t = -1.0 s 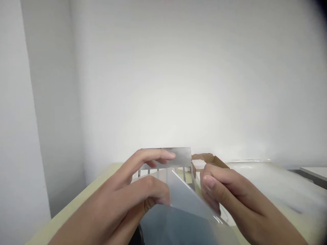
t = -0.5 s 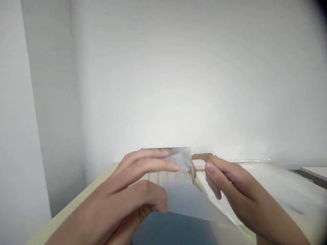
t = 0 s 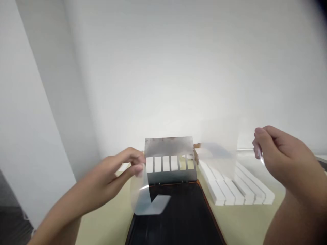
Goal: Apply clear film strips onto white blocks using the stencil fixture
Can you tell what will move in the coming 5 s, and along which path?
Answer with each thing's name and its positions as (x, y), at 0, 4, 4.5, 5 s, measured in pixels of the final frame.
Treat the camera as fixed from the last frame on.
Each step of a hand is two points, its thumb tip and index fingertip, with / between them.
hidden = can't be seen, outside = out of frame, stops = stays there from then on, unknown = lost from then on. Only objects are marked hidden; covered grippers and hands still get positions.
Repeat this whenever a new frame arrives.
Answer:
narrow frosted film strip: (143, 199) (135, 233) stops
wide frosted film sheet: (222, 150) hidden hidden (212, 198)
clear plastic backing sheet: (235, 153) hidden hidden (217, 201)
left hand: (138, 168)/(141, 167) (132, 244)/(139, 220) (132, 244)/(139, 220) (168, 194)/(176, 164)

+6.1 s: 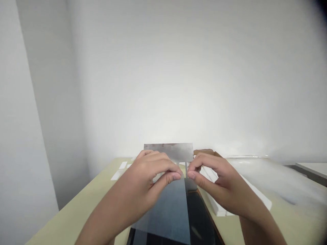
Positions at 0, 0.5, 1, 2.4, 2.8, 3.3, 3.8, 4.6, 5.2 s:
narrow frosted film strip: (166, 208) (169, 207) (175, 211) (179, 213) (180, 209) (182, 210) (183, 212) stops
wide frosted film sheet: (175, 218) (176, 215) (181, 219) (190, 220) (189, 219) (194, 219) (196, 221) stops
clear plastic backing sheet: (186, 211) (190, 210) (194, 213) (200, 214) (201, 215) (203, 215) (205, 215) (206, 216) (208, 216)
left hand: (176, 173)/(179, 183) (177, 175)/(182, 184) (181, 182)/(194, 184) (180, 178)/(190, 186) (182, 179)/(193, 184) (177, 179)/(190, 191) (178, 178)/(190, 189) (178, 177)/(190, 189) (177, 178)/(187, 191)
right hand: (191, 175)/(192, 180) (189, 181)/(192, 189) (192, 182)/(196, 190) (195, 172)/(198, 183) (193, 174)/(194, 184) (191, 180)/(195, 186) (192, 175)/(195, 186) stops

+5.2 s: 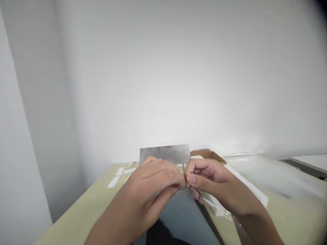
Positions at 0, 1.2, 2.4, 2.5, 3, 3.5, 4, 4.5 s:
wide frosted film sheet: (192, 225) (193, 224) (195, 225) (195, 225) (194, 223) (201, 226) (208, 225) (208, 225)
clear plastic backing sheet: (203, 218) (204, 217) (206, 218) (206, 218) (209, 218) (227, 217) (231, 213) (232, 210)
left hand: (173, 181)/(183, 194) (173, 182)/(183, 193) (179, 184)/(196, 184) (177, 182)/(196, 188) (168, 178)/(182, 186) (162, 189)/(180, 208) (155, 198)/(179, 222) (155, 206)/(177, 229)
right hand: (186, 178)/(191, 188) (188, 178)/(191, 190) (189, 178)/(192, 189) (189, 179)/(192, 189) (198, 188)/(187, 170) (212, 175)/(214, 189) (212, 169)/(215, 181) (215, 169)/(216, 181)

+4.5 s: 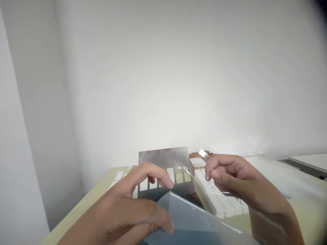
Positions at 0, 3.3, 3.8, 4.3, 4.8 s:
narrow frosted film strip: (168, 221) (155, 244) outside outside hidden
wide frosted film sheet: (202, 229) (199, 190) (198, 187) (199, 189) (168, 208)
clear plastic backing sheet: (225, 212) (220, 181) (220, 180) (222, 180) (183, 202)
left hand: (150, 210)/(171, 233) outside/(162, 236) unknown
right hand: (209, 172)/(211, 184) (229, 145)/(228, 154) (235, 143)/(232, 149) (235, 145)/(233, 151) (190, 162)/(191, 173)

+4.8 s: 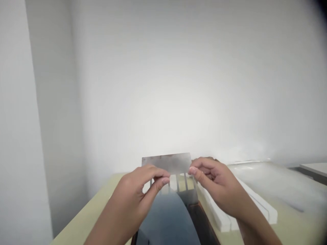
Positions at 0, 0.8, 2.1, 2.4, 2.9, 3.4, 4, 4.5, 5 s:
wide frosted film sheet: (169, 214) (158, 227) (173, 222) (169, 223) (169, 223) (171, 223) (170, 222) (171, 222) (165, 223)
clear plastic backing sheet: (184, 210) (178, 226) (189, 226) (189, 226) (188, 227) (189, 227) (190, 226) (194, 225) (205, 227)
left hand: (166, 178)/(170, 181) (159, 185)/(163, 192) (163, 191)/(176, 200) (165, 194)/(176, 196) (165, 189)/(173, 197) (161, 190)/(169, 202) (163, 187)/(172, 198) (167, 185)/(176, 186) (157, 195)/(162, 213)
right hand: (191, 169)/(192, 180) (171, 184)/(172, 190) (177, 188)/(181, 199) (178, 187)/(180, 198) (176, 188)/(179, 197) (176, 191)/(178, 202) (176, 187)/(179, 196) (177, 182)/(180, 193) (181, 183)/(184, 194)

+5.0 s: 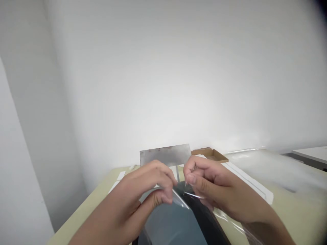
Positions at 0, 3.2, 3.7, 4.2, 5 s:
wide frosted film sheet: (171, 219) hidden hidden hidden (186, 238)
clear plastic backing sheet: (215, 219) (273, 168) stops
right hand: (187, 175)/(189, 186) (284, 180)/(289, 178) (273, 185)/(275, 178) (275, 183)/(279, 176) (215, 194)/(209, 186)

